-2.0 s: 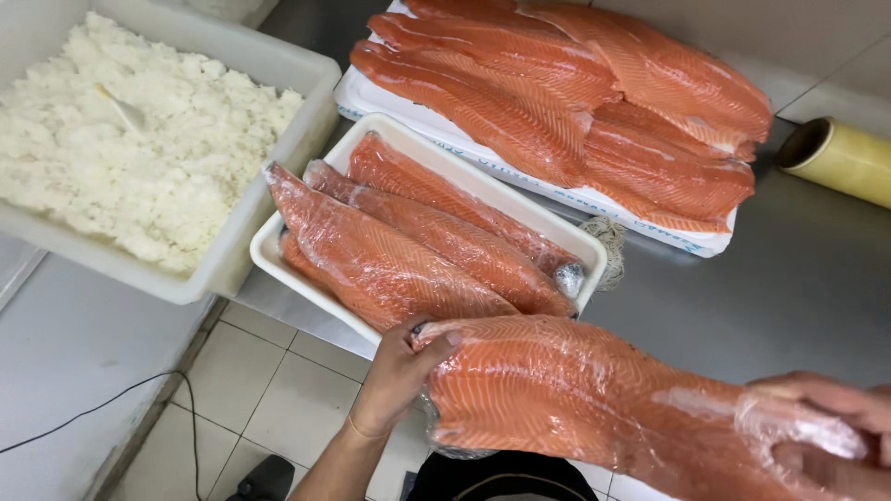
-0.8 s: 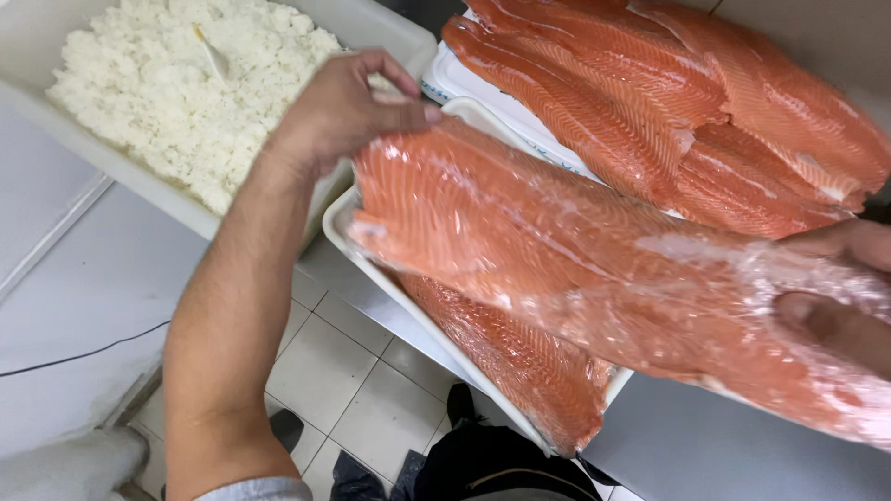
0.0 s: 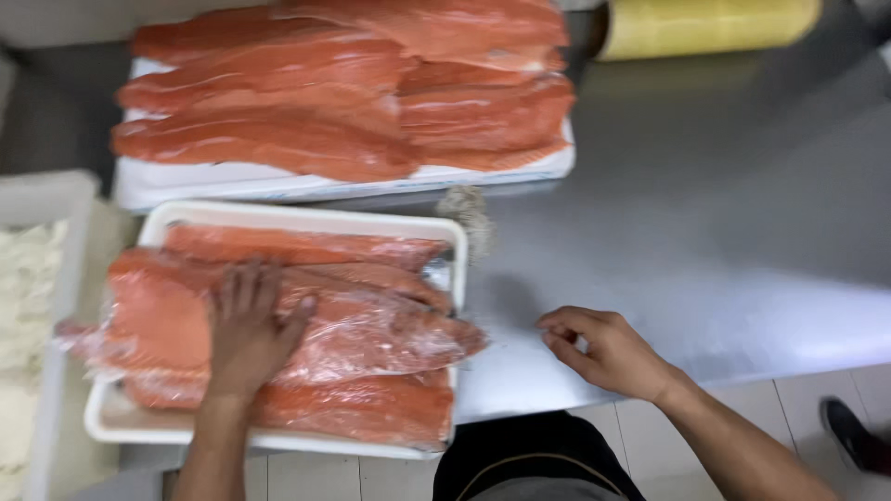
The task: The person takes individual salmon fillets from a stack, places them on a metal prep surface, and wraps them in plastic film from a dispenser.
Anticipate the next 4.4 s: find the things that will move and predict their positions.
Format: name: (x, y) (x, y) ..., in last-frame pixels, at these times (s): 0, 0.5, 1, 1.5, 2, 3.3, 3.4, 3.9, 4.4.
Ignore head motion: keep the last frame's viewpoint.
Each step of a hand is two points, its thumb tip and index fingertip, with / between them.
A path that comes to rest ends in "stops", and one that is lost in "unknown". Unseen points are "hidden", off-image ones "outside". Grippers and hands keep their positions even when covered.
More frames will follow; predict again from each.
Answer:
plastic-wrapped salmon fillet: (285, 323) (303, 310) (387, 324) stops
yellow roll of plastic film: (707, 24) (707, 24) (707, 24) (707, 24) (735, 123) (808, 316) (799, 316) stops
left hand: (311, 302)/(280, 263) (357, 301)/(322, 302) (610, 255)/(605, 257) (616, 54)/(586, 39) (620, 150)/(598, 155) (634, 306)/(645, 323) (631, 307)/(643, 326) stops
right hand: (553, 346)/(543, 337) outside outside (806, 50)/(815, 41) (837, 133)/(807, 145) outside outside outside outside

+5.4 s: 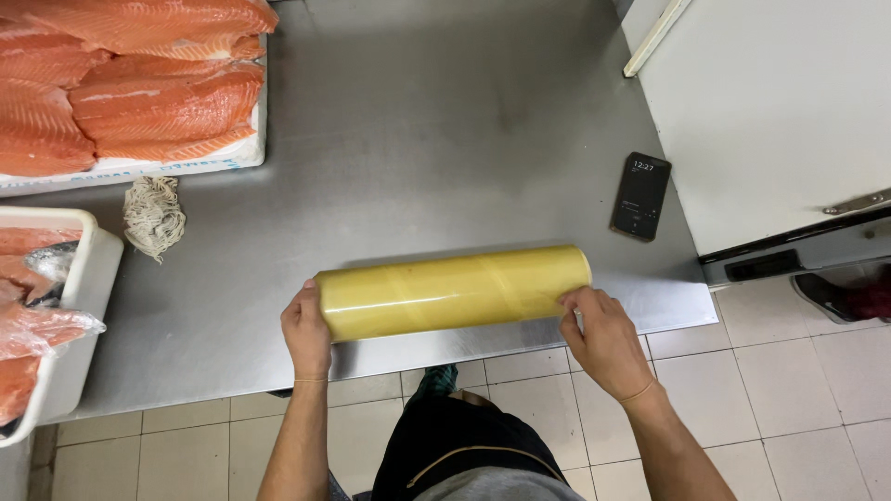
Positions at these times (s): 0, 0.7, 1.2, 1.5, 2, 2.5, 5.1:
yellow roll of plastic film: (452, 292) (453, 288) (462, 285) (466, 286) (466, 276) (451, 242) outside
left hand: (310, 291)/(328, 309) (488, 335)/(500, 335) (422, 335)/(416, 327) (385, 328)/(386, 336) (389, 309)/(348, 312) (377, 227)/(347, 231) (495, 120)/(484, 89)
right hand: (572, 326)/(568, 318) (570, 323)/(559, 335) (578, 321)/(570, 334) (582, 321)/(575, 333) (584, 312)/(576, 322) (578, 202)/(562, 208) unknown

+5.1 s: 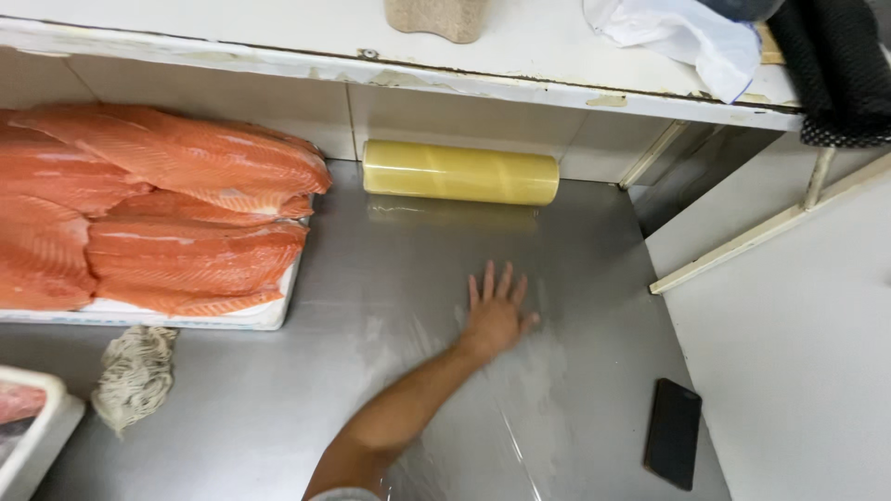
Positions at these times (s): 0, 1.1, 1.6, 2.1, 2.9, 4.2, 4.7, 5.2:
unwrapped salmon fillet: (188, 157) (188, 157) (188, 157) (237, 190) (218, 179) outside outside (596, 433)
left hand: (532, 320)/(521, 284) outside/(0, 368) outside (6, 106)/(34, 116) outside unknown

